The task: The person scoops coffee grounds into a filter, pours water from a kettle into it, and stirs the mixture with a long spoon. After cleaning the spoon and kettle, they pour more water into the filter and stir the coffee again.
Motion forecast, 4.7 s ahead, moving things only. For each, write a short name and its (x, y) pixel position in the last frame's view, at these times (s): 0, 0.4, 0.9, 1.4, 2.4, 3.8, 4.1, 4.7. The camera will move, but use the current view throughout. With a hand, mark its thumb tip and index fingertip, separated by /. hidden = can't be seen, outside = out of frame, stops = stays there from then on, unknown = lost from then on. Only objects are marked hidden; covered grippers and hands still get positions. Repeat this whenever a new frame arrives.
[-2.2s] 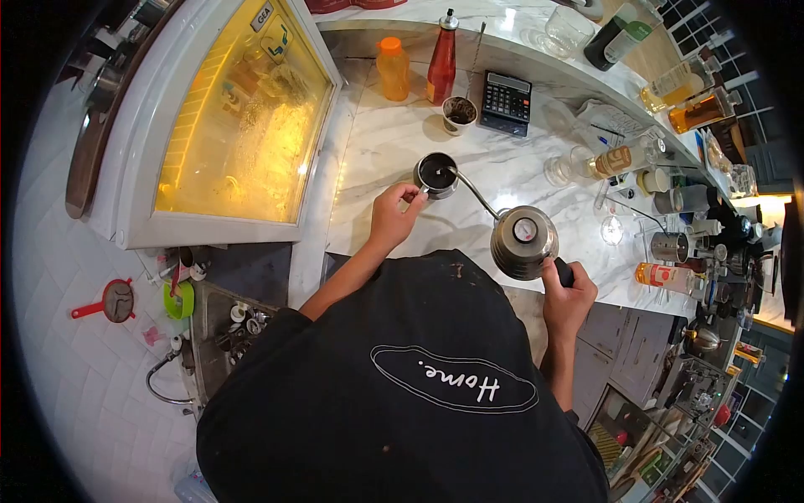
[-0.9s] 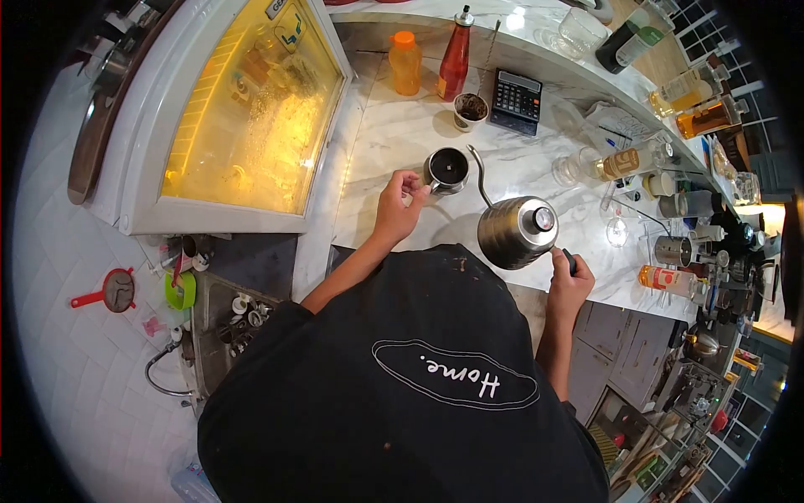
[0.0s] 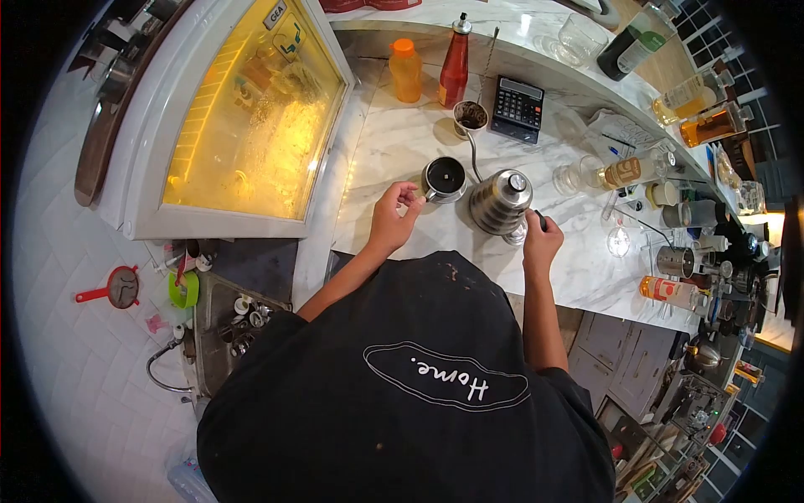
steel gooseneck kettle: (500, 202) (494, 183) (490, 176) stops
long twisted bar spoon: (485, 72) (485, 72) (485, 72) (485, 72) (530, 154) (500, 184) (509, 194) (496, 196)
left hand: (423, 201)/(415, 188) (421, 197)/(415, 185) (419, 204)/(414, 193) (426, 201)/(420, 192) (432, 194)/(431, 212) (431, 191)/(425, 208) stops
right hand: (529, 210)/(528, 225) (519, 192)/(520, 209) (517, 192)/(515, 208) (482, 100)/(491, 101) (507, 150)/(496, 155) (480, 181)/(479, 182) (483, 181)/(480, 181) (469, 188)/(464, 187)

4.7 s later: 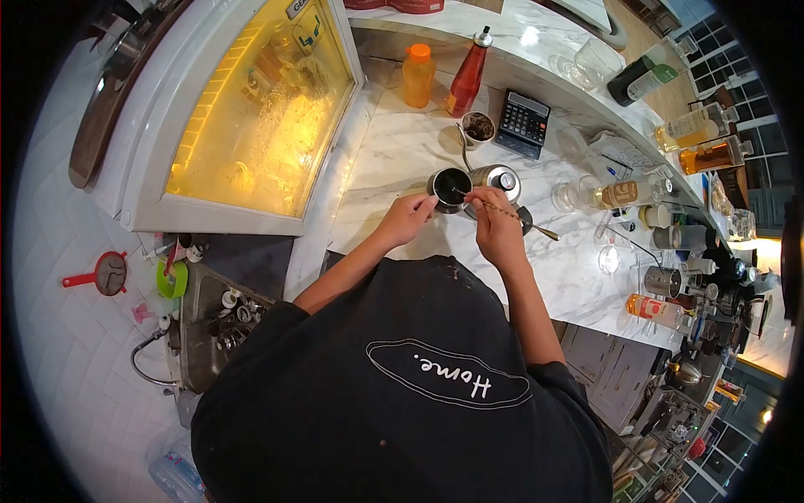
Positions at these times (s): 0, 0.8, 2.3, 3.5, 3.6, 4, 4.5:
long twisted bar spoon: (502, 211) (504, 208) (500, 209) (502, 211) (503, 204) (501, 186) (508, 187)

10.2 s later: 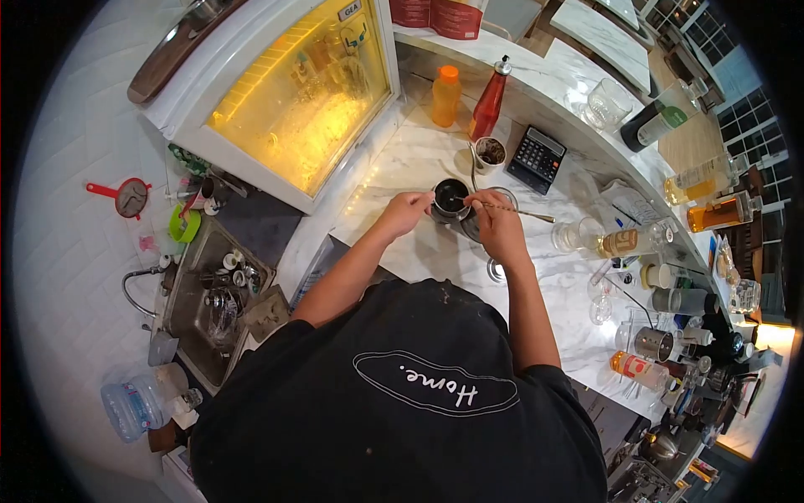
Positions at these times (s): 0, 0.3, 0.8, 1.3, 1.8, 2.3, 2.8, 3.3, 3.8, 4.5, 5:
long twisted bar spoon: (501, 207) (500, 209) (499, 206) (497, 212) (499, 220) (498, 219) (493, 227) (485, 226) (491, 218) stops
right hand: (475, 205)/(470, 201) (475, 206)/(470, 205) (471, 202)/(467, 204) (471, 205)/(466, 204) (475, 207)/(469, 205) (472, 206)/(468, 206) (465, 213)/(460, 212) (461, 212)/(457, 210) (470, 207)/(465, 205) (462, 203)/(459, 205) (470, 206)/(466, 204)

